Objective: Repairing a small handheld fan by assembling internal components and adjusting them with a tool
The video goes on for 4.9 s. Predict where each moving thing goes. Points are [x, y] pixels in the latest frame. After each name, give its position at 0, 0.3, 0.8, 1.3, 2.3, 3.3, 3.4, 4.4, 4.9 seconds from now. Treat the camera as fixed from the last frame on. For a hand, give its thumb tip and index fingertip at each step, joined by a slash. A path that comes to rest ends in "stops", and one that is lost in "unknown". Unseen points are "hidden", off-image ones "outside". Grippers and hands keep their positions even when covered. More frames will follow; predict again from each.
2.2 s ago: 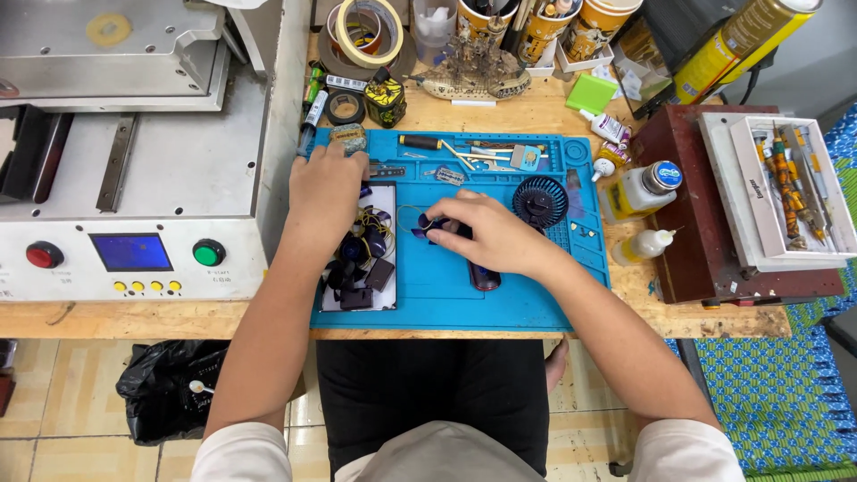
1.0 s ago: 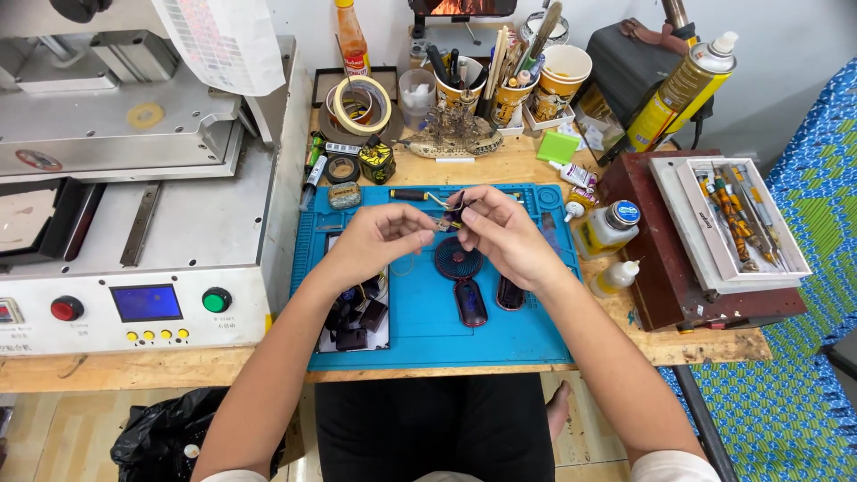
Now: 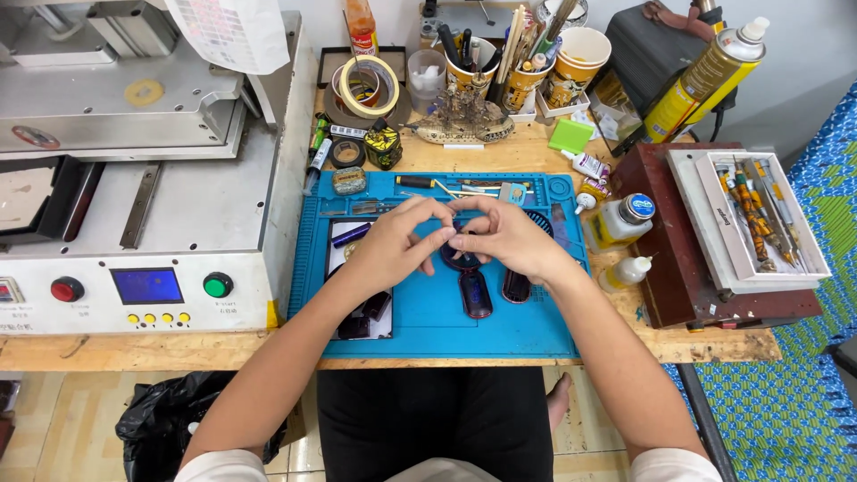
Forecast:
dark purple fan propeller: [461, 241] [464, 207] [462, 244] [475, 211] [456, 250] [458, 245] [459, 235] [472, 226] [474, 228]
thin yellow rubber band: [455, 238] [452, 224] [457, 219] [461, 215] [451, 241] hidden hidden [463, 226] [459, 232]
left hand: [445, 231]/[448, 228] [443, 229]/[447, 231] [444, 235]/[445, 236] [441, 228]/[446, 224] [439, 238]/[443, 234] [444, 254]/[445, 248] [442, 246]/[444, 240] [450, 239]/[454, 235] [446, 240]/[449, 238]
right hand: [454, 241]/[451, 209] [467, 205]/[453, 199] [451, 253]/[443, 237] [479, 205]/[468, 200] [454, 257]/[449, 235] [456, 256]/[451, 230] [457, 237]/[449, 218] [478, 212]/[465, 187] [479, 215]/[471, 196]

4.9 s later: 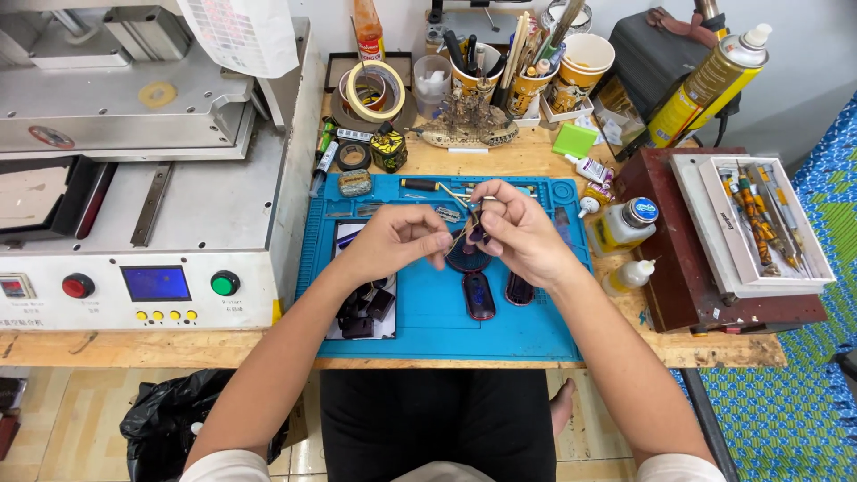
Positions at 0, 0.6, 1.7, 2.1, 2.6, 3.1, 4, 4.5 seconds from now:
dark purple fan propeller: [477, 228] [458, 246] [469, 223] [458, 245] [466, 218] [461, 247] [467, 230] [475, 209]
thin yellow rubber band: [462, 232] hidden [463, 219] [451, 245] [455, 221] [453, 245] [458, 223] [461, 210]
left hand: [448, 239]/[451, 238] [444, 227]/[448, 224] [443, 232]/[448, 229] [439, 230]/[445, 228] [441, 229]/[445, 224] [440, 235]/[448, 234] [441, 223]/[445, 225] [445, 215]/[444, 200]
right hand: [481, 215]/[473, 196] [450, 244]/[447, 230] [472, 211]/[460, 207] [450, 253]/[447, 242] [464, 216]/[455, 215] [454, 254]/[448, 237] [459, 237]/[450, 230] [469, 208]/[462, 200]

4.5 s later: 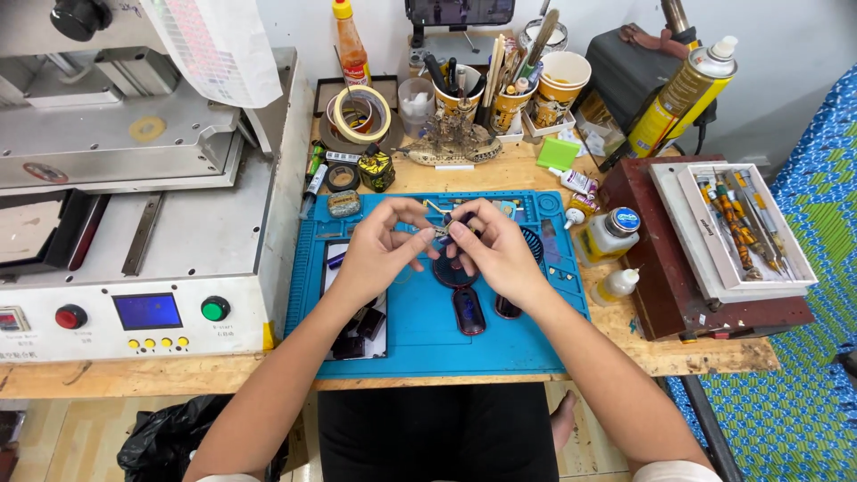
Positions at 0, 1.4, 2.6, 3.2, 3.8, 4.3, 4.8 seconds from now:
dark purple fan propeller: [459, 229] [467, 232] [453, 249] [448, 236] [461, 221] [454, 233] [447, 238]
thin yellow rubber band: hidden hidden hidden hidden [402, 271] [405, 265] [420, 233]
left hand: [430, 236]/[429, 221] [448, 263]/[456, 262] [433, 250]/[431, 248] [421, 233]/[423, 222] [396, 257]/[386, 249] [401, 254]/[398, 251] [411, 220]/[414, 212]
right hand: [454, 228]/[447, 220] [465, 208]/[461, 216] [443, 261]/[436, 251] [439, 245]/[444, 227] [465, 216]/[456, 210] [449, 229]/[444, 218] [438, 243]/[431, 215]

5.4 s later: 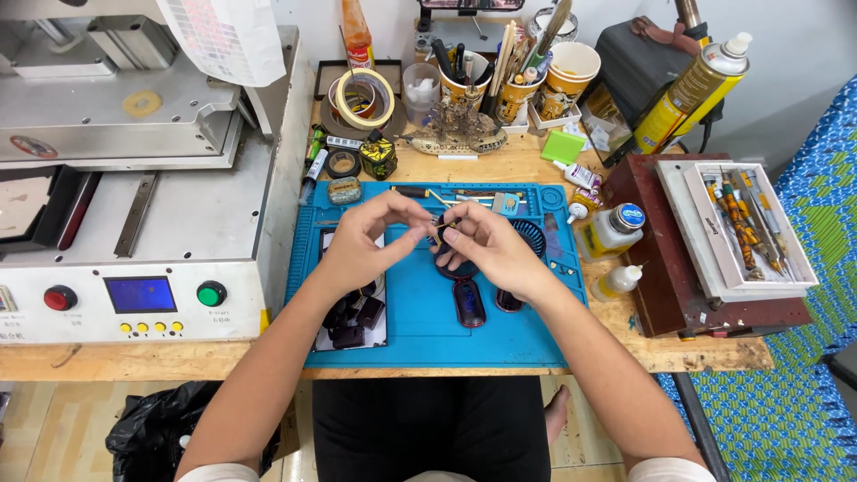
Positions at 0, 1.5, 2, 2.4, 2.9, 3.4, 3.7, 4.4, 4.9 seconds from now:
dark purple fan propeller: [446, 234] [447, 258] [450, 251] [459, 229] [455, 223] [458, 228] [450, 242] [452, 235] [452, 247]
thin yellow rubber band: [437, 226] [443, 254] [445, 247] [446, 231] [443, 223] [447, 233] [447, 242] stops
left hand: [424, 232]/[429, 212] [433, 248]/[437, 247] [431, 235]/[434, 236] [432, 235]/[432, 234] [427, 232]/[430, 227] [436, 248]/[440, 241] [434, 249]/[436, 245] [429, 238]/[430, 234] [432, 247]/[437, 243]
right hand: [445, 231]/[436, 222] [439, 267]/[429, 252] [436, 262]/[440, 234] [449, 226]/[444, 218] [461, 220]/[444, 213] [460, 221]/[446, 214] [455, 234]/[437, 229] [446, 237]/[436, 238] [452, 244]/[436, 231]

